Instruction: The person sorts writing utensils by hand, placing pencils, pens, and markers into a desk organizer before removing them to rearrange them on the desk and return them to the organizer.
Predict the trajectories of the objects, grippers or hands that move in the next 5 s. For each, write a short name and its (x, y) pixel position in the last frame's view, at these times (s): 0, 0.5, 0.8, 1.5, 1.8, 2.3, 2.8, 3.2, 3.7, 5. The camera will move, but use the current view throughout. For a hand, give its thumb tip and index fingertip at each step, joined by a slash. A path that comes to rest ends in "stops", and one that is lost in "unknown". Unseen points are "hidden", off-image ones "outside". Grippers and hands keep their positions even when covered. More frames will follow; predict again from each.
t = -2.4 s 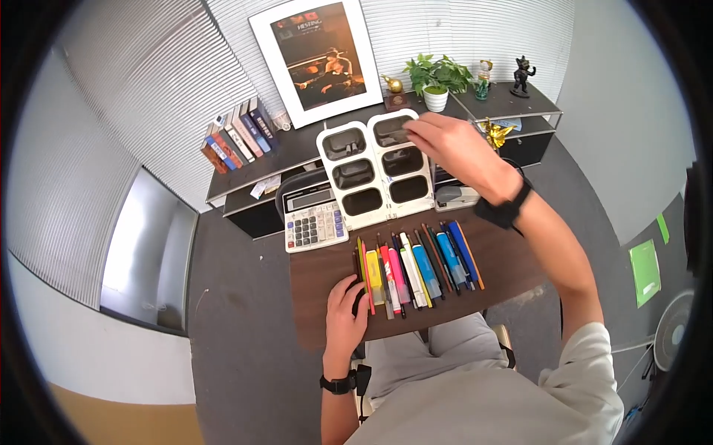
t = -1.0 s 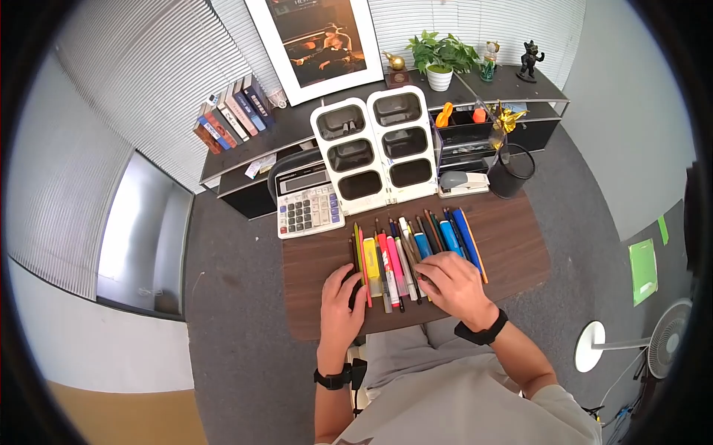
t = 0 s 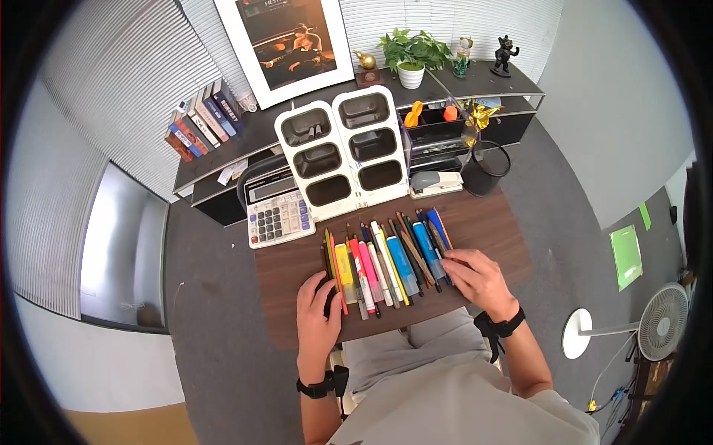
short white marker with black cap: hidden hidden hidden hidden hidden hidden (312, 133) (320, 131) (399, 237) (429, 273)
short white marker with gray cap: hidden hidden hidden hidden hidden hidden (312, 132) (319, 132) (414, 237) (343, 280)
left hand: (338, 296)/(334, 282) (338, 295)/(333, 282) (338, 295)/(333, 282) (337, 293)/(333, 280) (337, 292)/(334, 280) (320, 243)/(311, 221) (324, 150)/(323, 128) (326, 139)/(325, 123) (411, 257)/(419, 241) (359, 303)/(349, 289)
right hand: (449, 273)/(444, 262) (447, 277)/(446, 260) (438, 295)/(431, 274) (445, 283)/(444, 261) (458, 264)/(460, 248) (465, 266)/(465, 251) (476, 260)/(475, 250) (473, 261)/(470, 251) (471, 262)/(469, 253) (452, 265)/(444, 256)

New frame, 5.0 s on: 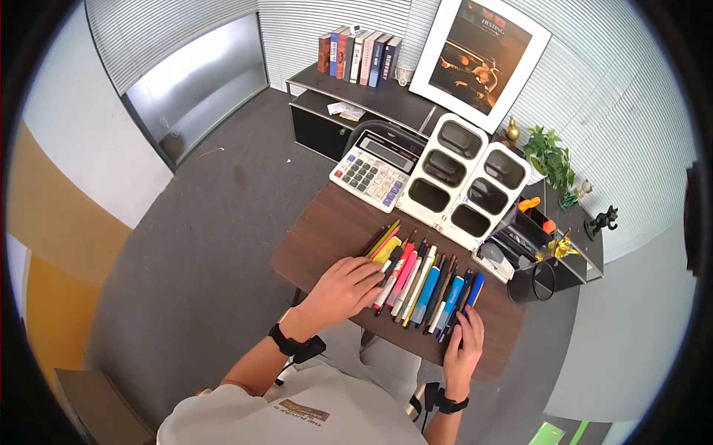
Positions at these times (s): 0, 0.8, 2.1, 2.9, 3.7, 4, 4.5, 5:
left hand: (378, 292)/(381, 276) (380, 307)/(386, 274) (381, 305)/(400, 285) (381, 298)/(397, 280) (383, 303)/(400, 283) (381, 297)/(394, 275) (382, 292)/(388, 274) (382, 292)/(388, 275)
right hand: (459, 327)/(459, 316) (446, 331)/(459, 314) (436, 337)/(454, 319) (441, 335)/(455, 320) (443, 332)/(457, 316) (443, 332)/(455, 321) (442, 333)/(455, 320) (423, 343)/(433, 320)

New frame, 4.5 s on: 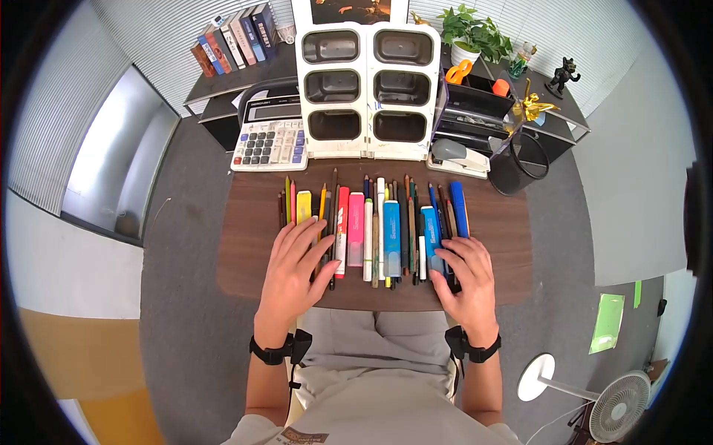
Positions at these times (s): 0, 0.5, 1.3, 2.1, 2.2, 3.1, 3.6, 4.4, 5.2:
left hand: (334, 262)/(330, 238) (334, 261)/(330, 239) (331, 261)/(328, 235) (290, 233)/(291, 215) (288, 234)/(291, 217) (284, 241)/(287, 233) (289, 247)/(289, 234) (306, 265)/(304, 241) (325, 287)/(330, 250)
right hand: (434, 274)/(441, 253) (416, 296)/(413, 265) (423, 286)/(428, 260) (453, 257)/(459, 237) (454, 256)/(461, 235) (477, 253)/(477, 244) (462, 266)/(470, 241) (471, 264)/(475, 245) (475, 258)/(479, 241)

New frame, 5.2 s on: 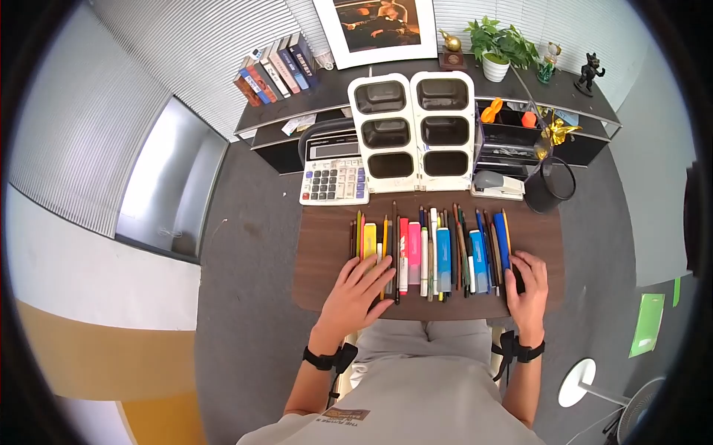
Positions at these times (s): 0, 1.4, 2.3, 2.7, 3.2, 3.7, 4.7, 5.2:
dark brown pencil: (352, 240) (352, 240) (352, 240) (352, 240) (352, 240) (352, 240) (352, 240) (352, 264)
right hand: (512, 273)/(515, 259) (490, 292)/(497, 263) (485, 303)/(481, 283) (475, 302)/(471, 274) (469, 298)/(467, 277) (470, 301)/(465, 285) (477, 297)/(476, 278) (477, 296)/(478, 279)

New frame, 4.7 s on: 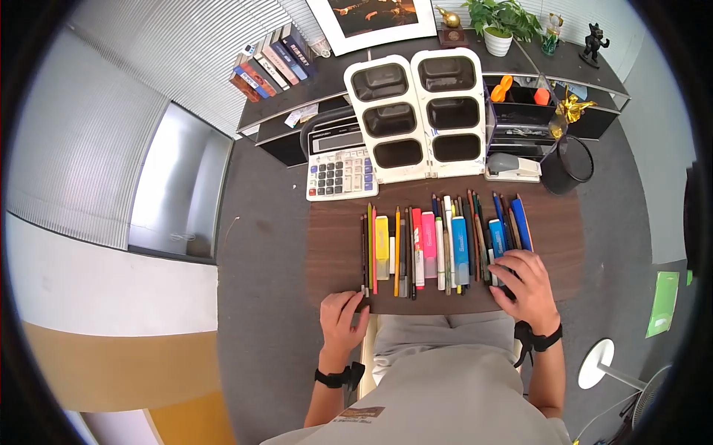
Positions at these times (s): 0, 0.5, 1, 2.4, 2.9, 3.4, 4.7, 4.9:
dark brown pencil: (363, 255) (368, 264) (377, 276) (473, 225) (458, 178) (451, 159) stops
left hand: (362, 306)/(360, 294) (368, 314)/(364, 298) (358, 317)/(358, 312) (380, 289)/(366, 272) (378, 289)/(363, 273) (376, 290)/(363, 274) (380, 319)/(369, 299) (376, 326)/(369, 314)
right hand: (496, 289)/(494, 271) (497, 288)/(497, 271) (498, 288)/(500, 273) (468, 272)/(471, 244) (469, 207)/(466, 193) (460, 202)/(461, 168) (555, 235)/(551, 226) (554, 237)/(548, 228)

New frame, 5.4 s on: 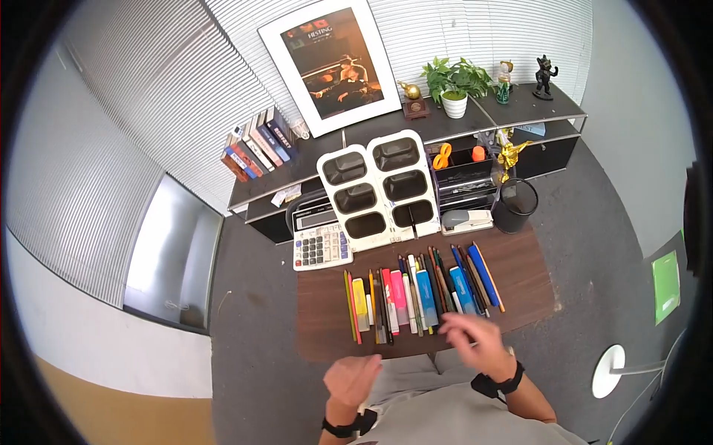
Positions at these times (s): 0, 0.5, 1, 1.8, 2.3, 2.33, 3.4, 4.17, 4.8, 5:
dark pencil with silver end: (370, 312) (403, 294) (438, 273) (420, 232) (416, 222) (415, 222) (419, 227) stops
orange pencil: (490, 276) (490, 276) (490, 276) (490, 276) (490, 276) (490, 276) (483, 254) (492, 249) (483, 254) (483, 254)
left hand: (382, 364)/(377, 357) (406, 368)/(402, 355) (366, 333)/(353, 315) (365, 332)/(353, 315) (366, 332)/(353, 316) (365, 332)/(353, 315) (364, 330)/(355, 316) (356, 342)/(344, 330) (346, 343)/(338, 335) (337, 344)/(331, 339)
right hand: (453, 332)/(445, 318) (426, 361)/(419, 335) (443, 304)/(437, 280) (424, 252)/(422, 230) (418, 247)/(413, 236) (418, 246)/(412, 237) (492, 271)/(489, 260) (497, 270)/(499, 257) (494, 275)/(493, 265) (495, 274)/(493, 266)

